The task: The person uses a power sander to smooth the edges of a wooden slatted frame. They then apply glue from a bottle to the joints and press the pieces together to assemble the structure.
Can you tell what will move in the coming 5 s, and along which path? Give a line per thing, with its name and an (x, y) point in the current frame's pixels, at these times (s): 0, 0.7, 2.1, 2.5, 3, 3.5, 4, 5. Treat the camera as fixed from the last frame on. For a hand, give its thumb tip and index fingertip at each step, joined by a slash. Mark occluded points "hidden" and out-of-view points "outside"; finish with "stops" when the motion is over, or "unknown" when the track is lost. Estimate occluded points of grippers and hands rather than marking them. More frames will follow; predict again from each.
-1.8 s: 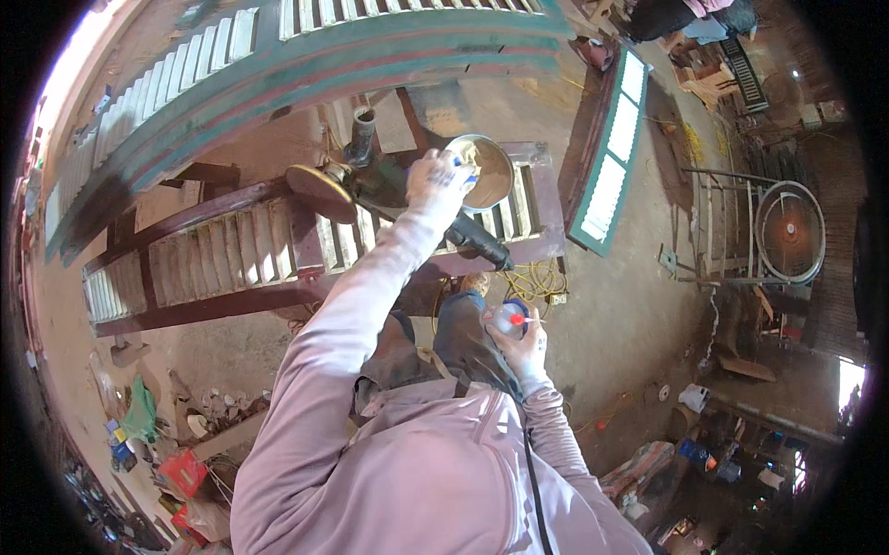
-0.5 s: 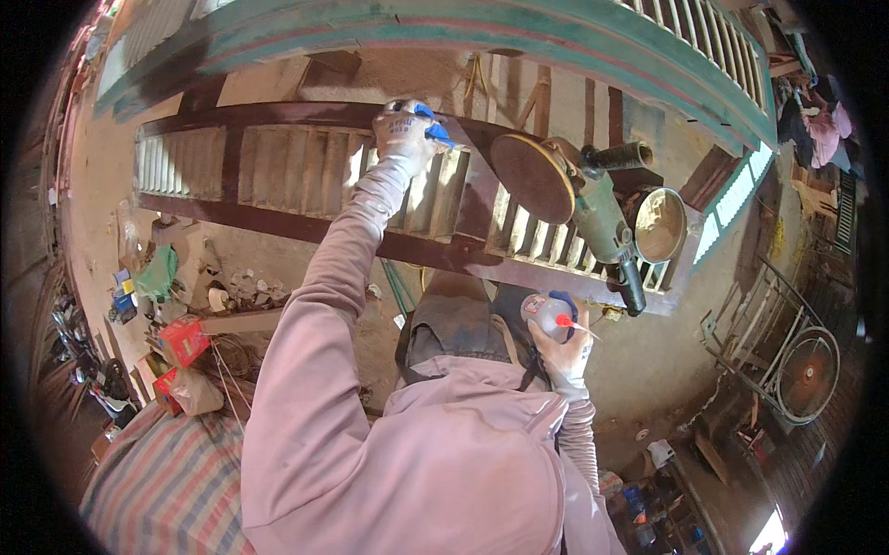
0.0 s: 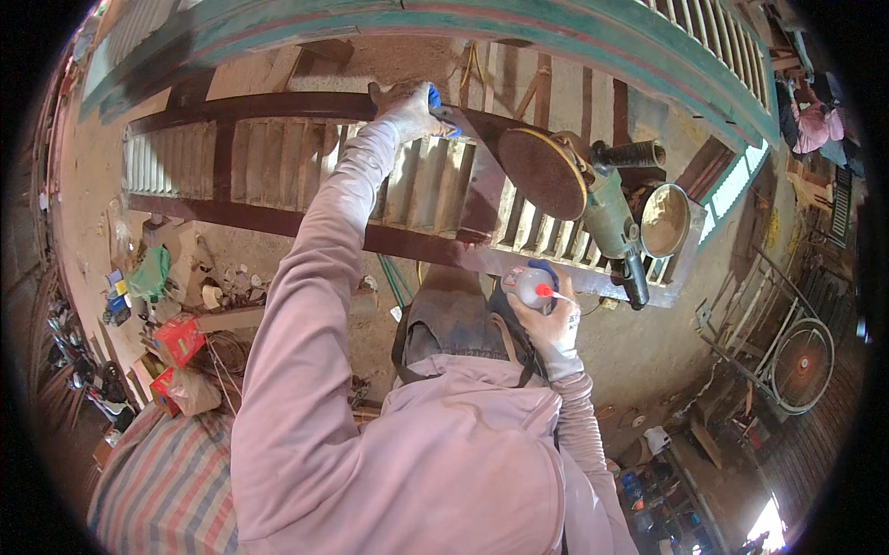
green power disc sander: (603, 205) (603, 205) (603, 205) (603, 205) (603, 205) (603, 205) (603, 205) (595, 247)
white glue bottle with red nozzle: (533, 287) (503, 259) (498, 212) (495, 209) (497, 207) (510, 224) (570, 313) (642, 374)
left hand: (456, 136)/(428, 100) (458, 113)/(428, 91) (439, 101)/(432, 89) (440, 102)/(433, 92) (440, 102)/(431, 89) (435, 98)/(430, 90) (449, 168)/(440, 150) (581, 203)/(573, 195)
right hand: (513, 296)/(544, 264) (481, 269)/(509, 242) (480, 218)/(513, 200) (479, 213)/(512, 197) (480, 210)/(513, 195) (495, 226)/(524, 214) (555, 317)/(580, 303) (638, 370)/(651, 366)

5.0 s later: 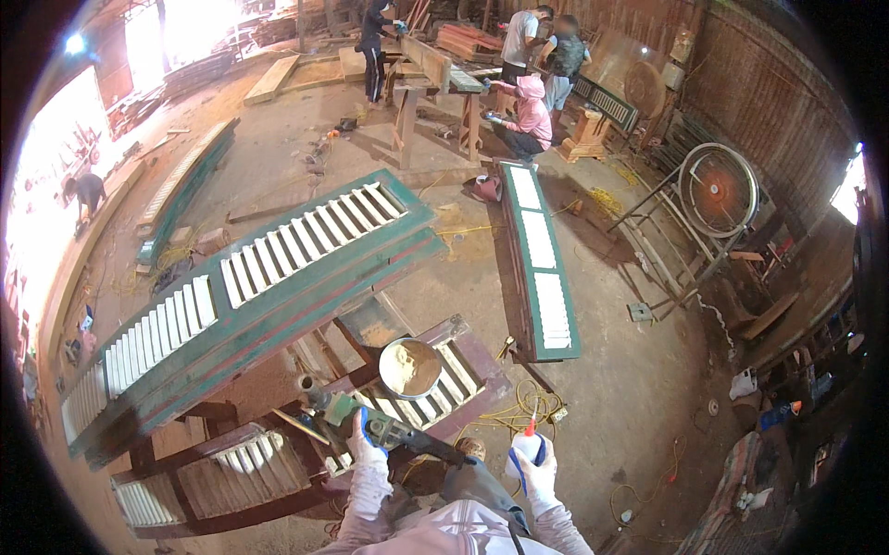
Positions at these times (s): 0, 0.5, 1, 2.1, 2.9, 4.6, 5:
green power disc sander: (375, 426) (278, 474) (217, 492) (221, 493) (213, 493) stops
white glue bottle with red nozzle: (526, 448) (470, 432) (359, 450) (317, 449) (360, 458) (516, 453) (480, 461)
left hand: (359, 410)/(363, 409) (272, 470)/(277, 457) (247, 505)/(213, 507) (248, 504)/(216, 503) (239, 506)/(207, 505) (425, 359)/(425, 359) (283, 419)/(275, 416)
right hand: (513, 451)/(531, 435) (457, 439)/(474, 415) (352, 462)/(365, 435) (309, 459)/(322, 438) (349, 470)/(367, 448) (503, 457)/(516, 439) (469, 470)/(481, 452)

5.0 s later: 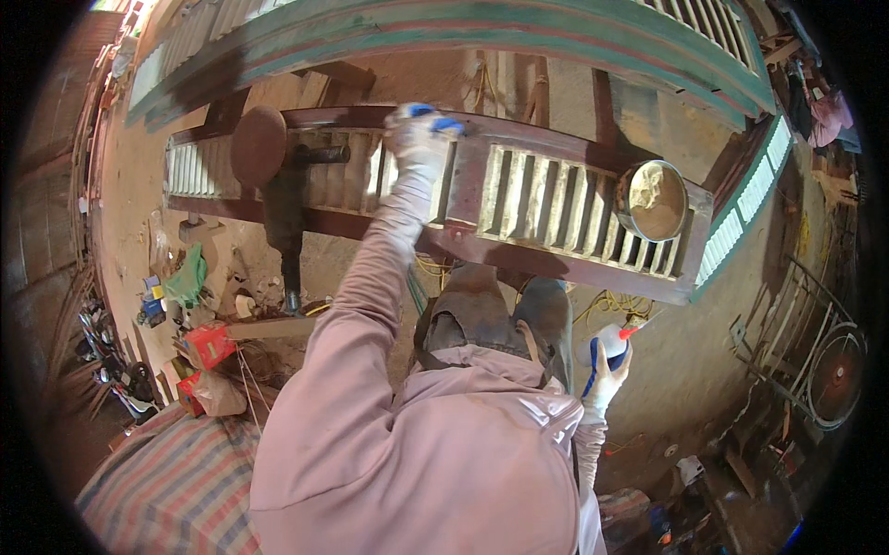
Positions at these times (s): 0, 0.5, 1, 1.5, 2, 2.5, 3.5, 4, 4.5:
white glue bottle with red nozzle: (613, 341) (582, 322) (565, 314) (563, 310) (553, 311) (559, 309) (550, 303) (558, 303) (563, 306)
left hand: (454, 129)/(446, 120) (426, 138)/(411, 116) (435, 136)/(409, 102) (423, 119)/(397, 100) (450, 149)/(422, 109) (434, 153)/(418, 112) (453, 151)/(418, 114) (437, 151)/(405, 115) (461, 150)/(433, 112)
right hand: (600, 342)/(619, 331) (565, 324)/(588, 313) (550, 316)/(572, 305) (544, 314)/(570, 301) (538, 311)/(566, 300) (544, 308)/(570, 298) (534, 306)/(562, 295) (538, 306)/(567, 292) (546, 310)/(570, 298)

